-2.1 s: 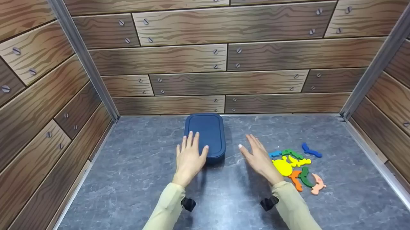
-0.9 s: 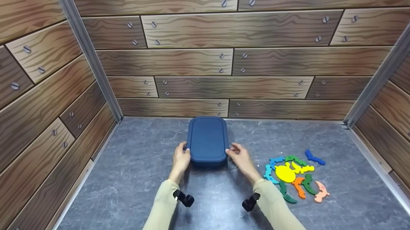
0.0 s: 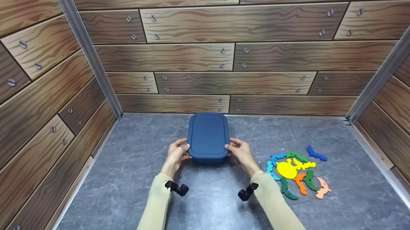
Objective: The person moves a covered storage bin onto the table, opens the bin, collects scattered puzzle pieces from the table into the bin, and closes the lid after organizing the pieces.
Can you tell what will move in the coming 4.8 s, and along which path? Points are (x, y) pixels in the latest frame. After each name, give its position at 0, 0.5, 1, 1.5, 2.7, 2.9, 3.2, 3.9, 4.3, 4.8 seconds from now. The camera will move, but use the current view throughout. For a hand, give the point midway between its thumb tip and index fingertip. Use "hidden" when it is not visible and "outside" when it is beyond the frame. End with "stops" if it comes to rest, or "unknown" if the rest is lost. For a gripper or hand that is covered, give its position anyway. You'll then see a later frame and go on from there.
dark blue bin lid: (209, 135) (209, 136) (211, 139) (213, 140) (219, 148) (220, 149) (221, 151) (225, 156) (227, 158) (228, 161)
dark blue storage bin: (209, 141) (209, 142) (212, 144) (213, 146) (219, 153) (220, 154) (221, 156) (225, 160) (227, 163) (228, 165)
left hand: (195, 145) (197, 146) (198, 148) (199, 152) (204, 158) (205, 159) (206, 160) (209, 166) (211, 168) (212, 170)
right hand: (233, 145) (234, 146) (236, 148) (238, 151) (244, 158) (245, 159) (246, 161) (251, 167) (253, 169) (255, 171)

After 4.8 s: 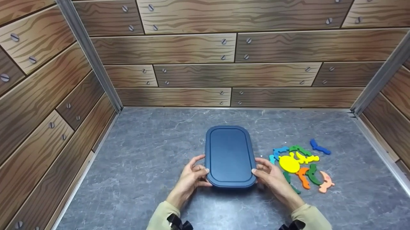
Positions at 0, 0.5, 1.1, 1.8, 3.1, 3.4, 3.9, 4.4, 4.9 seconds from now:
dark blue bin lid: (230, 155) (231, 157) (233, 161) (234, 163) stops
dark blue storage bin: (230, 160) (231, 161) (233, 165) (234, 167) stops
left hand: (213, 165) (214, 168) (216, 170) (217, 174) (219, 178) stops
right hand: (257, 165) (258, 168) (261, 171) (262, 174) (265, 178) stops

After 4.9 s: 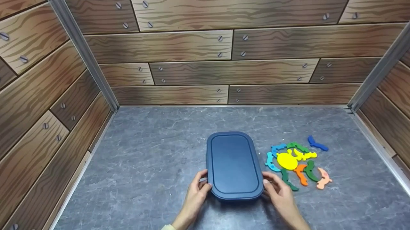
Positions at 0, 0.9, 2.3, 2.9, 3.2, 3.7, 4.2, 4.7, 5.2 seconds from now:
dark blue bin lid: (233, 164) (233, 163) (224, 157) (216, 157) (213, 157) (205, 156) (196, 156) (189, 157) (182, 158)
left hand: (217, 177) (215, 173) (206, 172) (198, 171) (195, 171) (188, 171) (178, 171) (171, 172) (164, 174)
right hand: (266, 176) (266, 174) (257, 172) (248, 172) (244, 172) (236, 172) (226, 172) (219, 174) (210, 175)

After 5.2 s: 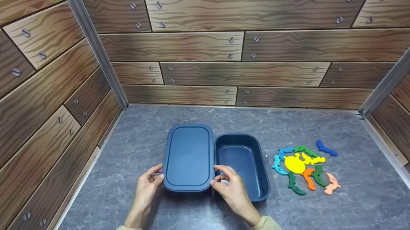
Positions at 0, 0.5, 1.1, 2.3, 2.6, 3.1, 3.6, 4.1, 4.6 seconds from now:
dark blue bin lid: (189, 157) (184, 157) (181, 160) (183, 168) stops
left hand: (171, 171) (166, 172) (164, 174) (168, 182) (168, 183) (168, 185) (175, 180) (194, 178) (208, 169)
right hand: (217, 175) (210, 179) (202, 189) (200, 197) (200, 198) (201, 197) (197, 193) (204, 187) (220, 181)

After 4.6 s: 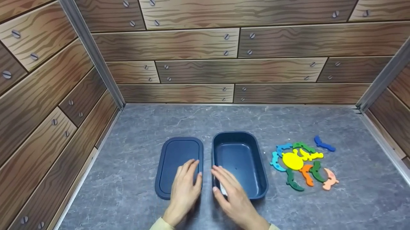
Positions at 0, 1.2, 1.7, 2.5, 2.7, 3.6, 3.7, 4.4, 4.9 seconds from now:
left hand: (206, 168) (223, 170) stops
right hand: (218, 179) (246, 179) (260, 175) (280, 166) (280, 166) (275, 166) (275, 166) (276, 169) (276, 165)

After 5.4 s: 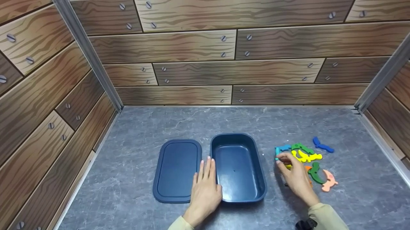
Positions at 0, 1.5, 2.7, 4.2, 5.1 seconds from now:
turquoise puzzle piece: (277, 155) (269, 144) (240, 150) (232, 166) (232, 166)
right hand: (280, 160) (273, 152) (247, 160) (262, 155) (281, 151)

